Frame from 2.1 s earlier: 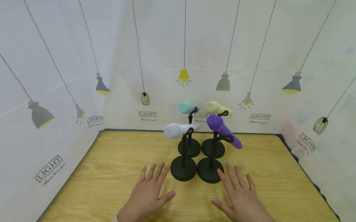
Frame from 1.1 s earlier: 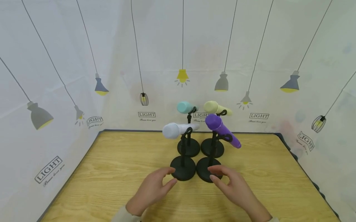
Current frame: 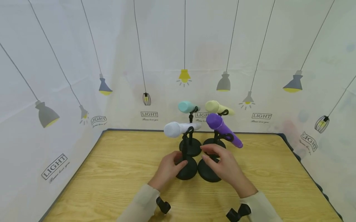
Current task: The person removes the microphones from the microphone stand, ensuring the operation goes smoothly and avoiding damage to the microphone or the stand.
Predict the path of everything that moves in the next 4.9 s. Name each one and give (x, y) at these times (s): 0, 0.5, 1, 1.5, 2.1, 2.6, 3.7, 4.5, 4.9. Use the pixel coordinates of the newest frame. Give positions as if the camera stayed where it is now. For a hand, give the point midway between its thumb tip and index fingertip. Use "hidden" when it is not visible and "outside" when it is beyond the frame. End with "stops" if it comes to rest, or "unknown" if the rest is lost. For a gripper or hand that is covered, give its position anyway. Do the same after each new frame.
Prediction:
white microphone: (180, 128) (179, 129) (178, 134) (179, 141) (184, 152) (182, 155) (183, 156) (180, 154) (170, 151)
black microphone stand: (185, 155) (185, 156) (183, 159) (185, 168) (188, 177) (193, 181) (196, 183) stops
left hand: (186, 155) (186, 153) (185, 158) (187, 166) (191, 176) (195, 181) (199, 185) stops
right hand: (200, 150) (199, 150) (200, 152) (202, 153) (196, 151) (188, 154) (184, 156) (180, 154) (169, 151)

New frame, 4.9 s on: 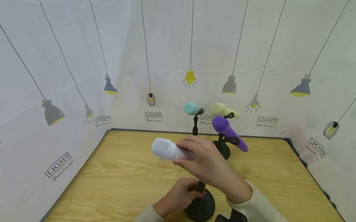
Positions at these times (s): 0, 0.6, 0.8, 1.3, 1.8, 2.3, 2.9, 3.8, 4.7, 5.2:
white microphone: (177, 153) (171, 153) (166, 155) (162, 157) (168, 151) (165, 150) (159, 148) (206, 145) (228, 162) (231, 175)
black microphone stand: (201, 187) (201, 188) (202, 188) (201, 188) (201, 189) (200, 189) (204, 199) (201, 186) (192, 182) (191, 179)
left hand: (203, 190) (203, 189) (203, 189) (203, 190) (203, 190) (203, 189) (208, 190) (203, 191) (195, 185) (193, 182)
right hand: (175, 153) (178, 153) (179, 154) (179, 156) (176, 154) (168, 151) (163, 151) (194, 148) (217, 160) (223, 170)

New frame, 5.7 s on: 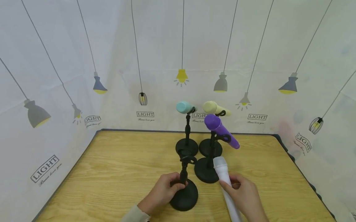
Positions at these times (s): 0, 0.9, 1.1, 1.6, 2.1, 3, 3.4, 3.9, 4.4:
white microphone: (226, 184) (229, 195) (229, 196) (229, 198) (228, 198) (231, 196) stops
left hand: (186, 180) (187, 180) (186, 180) (186, 180) (186, 178) (187, 179) (188, 180) (191, 182) (193, 184)
right hand: (222, 175) (226, 188) (227, 190) (226, 194) (230, 187) (202, 176) (191, 173) (186, 174) (186, 175)

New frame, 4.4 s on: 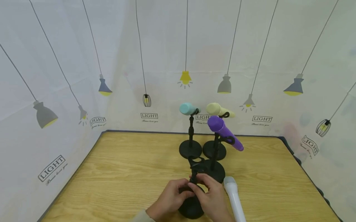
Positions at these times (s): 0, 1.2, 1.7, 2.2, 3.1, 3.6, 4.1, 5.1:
black microphone stand: (193, 180) (194, 182) (192, 181) (183, 177) (163, 162) (150, 154) (140, 148) (131, 143)
left hand: (196, 186) (196, 186) (196, 184) (187, 179) (168, 164) (156, 157) (146, 152) (136, 147)
right hand: (189, 177) (193, 176) (194, 176) (185, 172) (171, 161) (161, 158) (153, 157) (152, 158)

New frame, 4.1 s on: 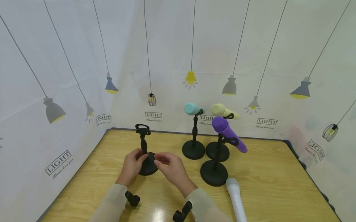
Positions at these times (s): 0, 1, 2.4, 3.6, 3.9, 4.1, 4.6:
black microphone stand: (144, 147) (135, 141) stops
left hand: (150, 150) (139, 145) (196, 162) (217, 158) stops
right hand: (156, 155) (155, 157) (201, 150) (228, 130) (226, 129) stops

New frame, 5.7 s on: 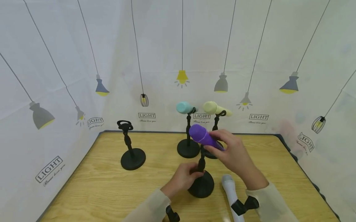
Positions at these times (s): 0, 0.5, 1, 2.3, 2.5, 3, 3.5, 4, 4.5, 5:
purple microphone: (208, 140) (206, 151) (208, 161) (193, 152) (188, 148) (186, 144) (182, 142) (197, 145) (218, 153) (230, 166)
black microphone stand: (201, 168) (200, 178) (200, 186) stops
left hand: (204, 168) (202, 179) (202, 187) stops
right hand: (206, 140) (203, 150) (203, 159) (189, 151) (186, 147) (183, 142) (180, 142) (192, 143) (209, 145) (219, 153)

